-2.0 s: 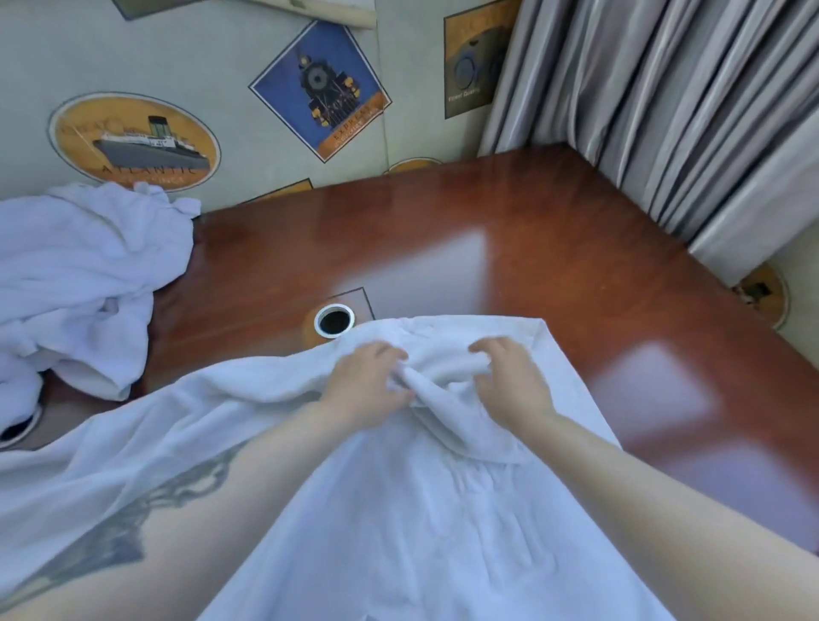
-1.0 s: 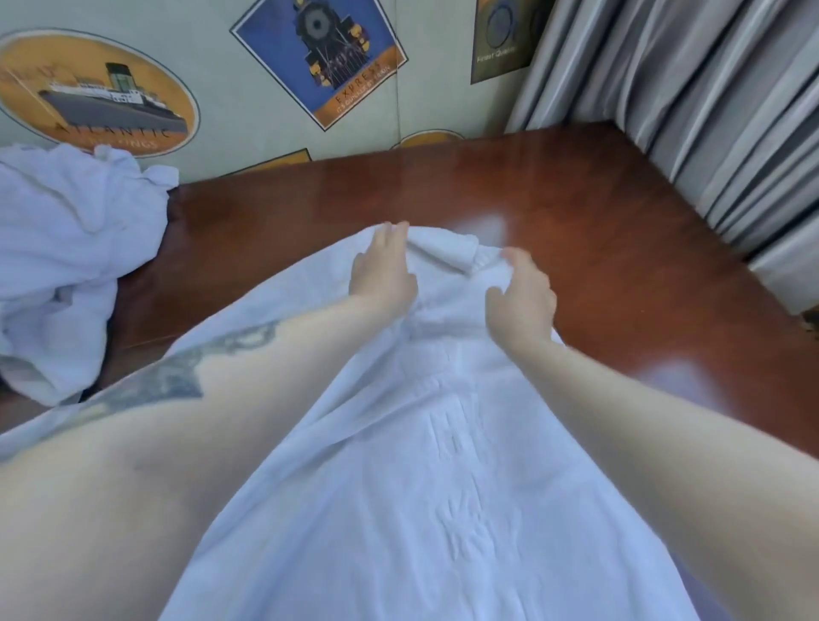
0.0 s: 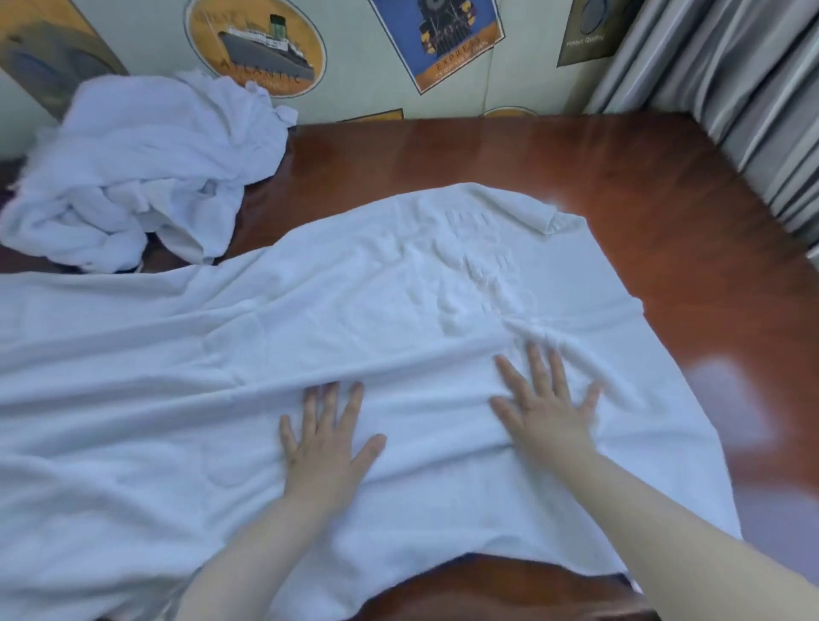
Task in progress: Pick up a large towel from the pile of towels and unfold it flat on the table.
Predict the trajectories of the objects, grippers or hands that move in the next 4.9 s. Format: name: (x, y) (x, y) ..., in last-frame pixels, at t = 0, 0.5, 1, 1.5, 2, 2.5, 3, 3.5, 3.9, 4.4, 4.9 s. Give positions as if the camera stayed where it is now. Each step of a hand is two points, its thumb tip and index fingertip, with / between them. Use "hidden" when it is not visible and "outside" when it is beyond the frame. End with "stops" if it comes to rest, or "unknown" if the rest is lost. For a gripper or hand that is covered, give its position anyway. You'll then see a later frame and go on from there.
large white embossed towel: (256, 403) (257, 413) (254, 402) (145, 433) (119, 437) (88, 417) (57, 430) outside (6, 435) outside outside
left hand: (378, 432)/(349, 383) (366, 395)/(371, 349) (207, 566)/(170, 512) outside outside outside outside outside outside outside outside
right hand: (497, 397)/(505, 354) (381, 505)/(379, 426) (233, 563)/(216, 493) (49, 615)/(62, 532) outside outside outside outside outside outside outside

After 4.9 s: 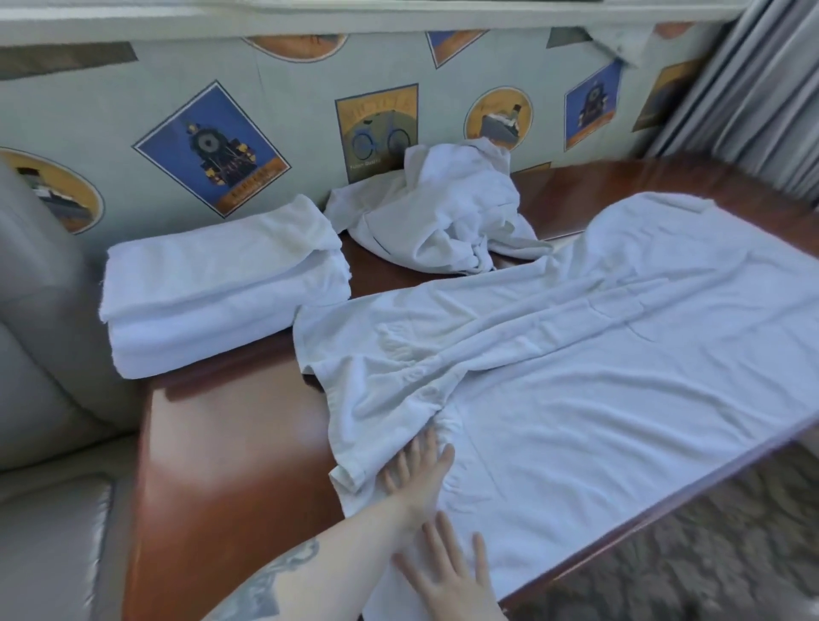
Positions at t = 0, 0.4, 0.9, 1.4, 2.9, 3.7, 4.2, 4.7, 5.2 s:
large white embossed towel: (601, 346) (610, 355) (606, 365) (631, 376) (603, 353) (606, 373) (583, 388) (619, 369) (680, 343)
left hand: (444, 464)/(433, 431) (417, 506)/(416, 456) (393, 568)/(386, 502) (368, 534)/(375, 546) (348, 350)/(335, 361) (289, 316)/(303, 320) (249, 247)/(279, 266) (465, 166)/(472, 185) (650, 143)/(652, 137)
right hand: (428, 548)/(406, 505) outside/(395, 531) (402, 620)/(385, 535) (441, 558)/(422, 557) (459, 458)/(459, 457) (386, 536)/(378, 513) (375, 489)/(355, 478) (524, 392)/(490, 384) (731, 312)/(667, 306)

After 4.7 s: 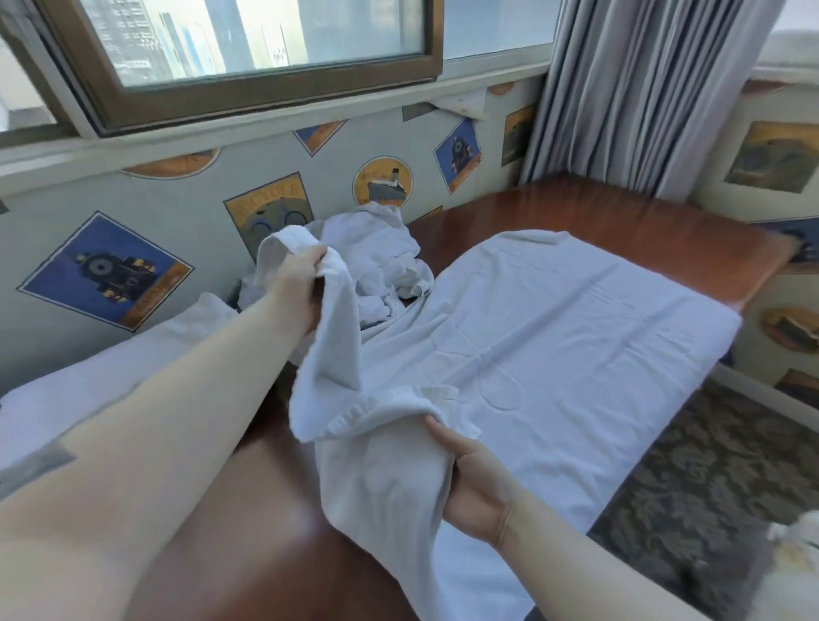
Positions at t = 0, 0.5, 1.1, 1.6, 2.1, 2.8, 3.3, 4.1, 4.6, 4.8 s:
large white embossed towel: (493, 378) (545, 341) (590, 316) (664, 281) (632, 305) (578, 297) (525, 261) (547, 244) stops
left hand: (328, 243)/(341, 255) (477, 190)/(476, 186) (577, 162)/(568, 157) (648, 142)/(649, 136) (660, 259)/(649, 251) (588, 305)/(559, 294) (522, 250)/(502, 242) (590, 285)/(575, 284) (587, 278)/(580, 277) (572, 276)/(566, 280)
right hand: (417, 422)/(391, 423) (568, 306)/(525, 313) (663, 237)/(620, 240) (741, 211)/(683, 226) (740, 323)/(756, 329) (633, 290)/(624, 283) (570, 248)/(565, 240) (629, 256)/(623, 263) (635, 260)/(643, 264) (633, 262)/(641, 261)

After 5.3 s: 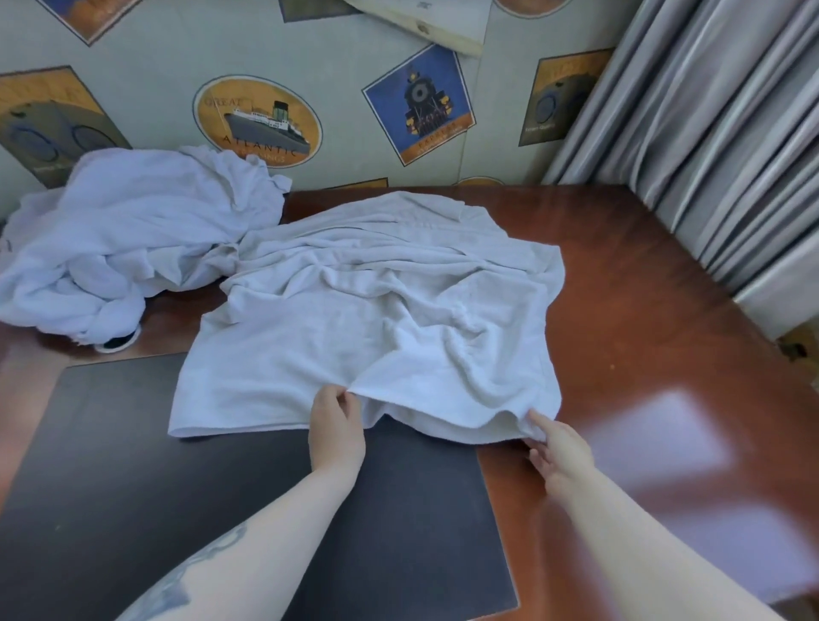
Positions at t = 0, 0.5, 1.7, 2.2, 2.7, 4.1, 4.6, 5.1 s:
large white embossed towel: (384, 320) (386, 324) (377, 322) (382, 337) (392, 395) (398, 403) (397, 432) (401, 491)
left hand: (347, 392)/(353, 402) (261, 419)/(245, 404) (139, 409)/(145, 402) unknown
right hand: (525, 413)/(533, 422) (557, 424)/(563, 424) (549, 426)/(548, 433) (578, 452)/(590, 455) (605, 493)/(614, 501) (614, 503)/(624, 516) (642, 564)/(657, 575) (528, 550)/(521, 519)

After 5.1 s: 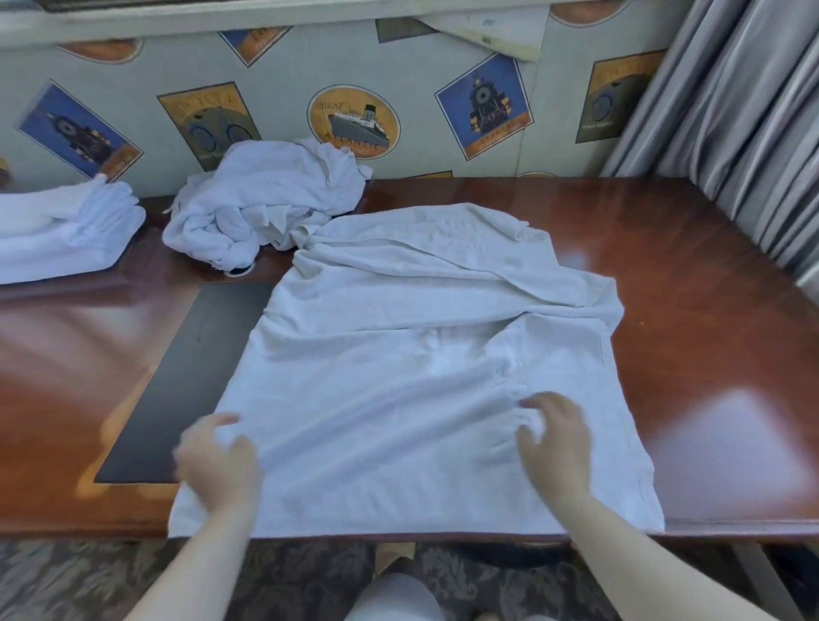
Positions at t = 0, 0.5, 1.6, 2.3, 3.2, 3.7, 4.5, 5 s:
large white embossed towel: (429, 371) (434, 367) (395, 303) (390, 328) (339, 327) (347, 328) (345, 320) (363, 331)
left hand: (246, 437)/(246, 408) (401, 450)/(367, 403) (306, 335)/(290, 353) (327, 388)/(318, 368) (252, 261)/(272, 276) (250, 255)/(267, 240) (271, 239)/(279, 244) (271, 244)/(267, 254)
right hand: (529, 429)/(525, 405) (438, 472)/(456, 412) (315, 385)/(329, 372) (349, 388)/(351, 357) (267, 277)/(282, 277) (267, 278)/(283, 281) (267, 227)/(276, 227) (338, 272)/(346, 252)

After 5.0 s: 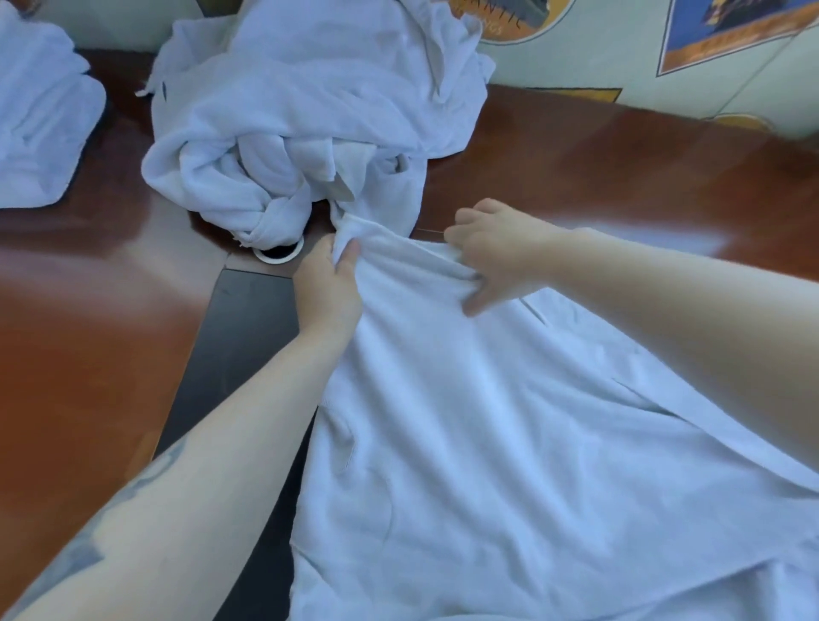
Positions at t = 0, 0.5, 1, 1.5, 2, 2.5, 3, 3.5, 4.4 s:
large white embossed towel: (525, 474) (525, 446) (569, 471) (599, 441) (609, 436) (601, 475) (619, 438) (558, 403) (540, 407)
left hand: (349, 240)/(346, 268) (359, 254)/(346, 210) (636, 354)/(643, 316) (622, 338)/(620, 292) (620, 340)/(607, 286) (596, 310)/(598, 332) (580, 214)/(551, 237) (523, 218)/(510, 236) (541, 257)/(521, 239)
right hand: (464, 311)/(482, 275) (611, 321)/(597, 284) (737, 331)/(735, 328) (714, 217)/(719, 223) (656, 275)/(649, 241) (799, 464)/(768, 384) (809, 277)/(778, 294) (719, 211)/(702, 225) (618, 255)/(622, 222)

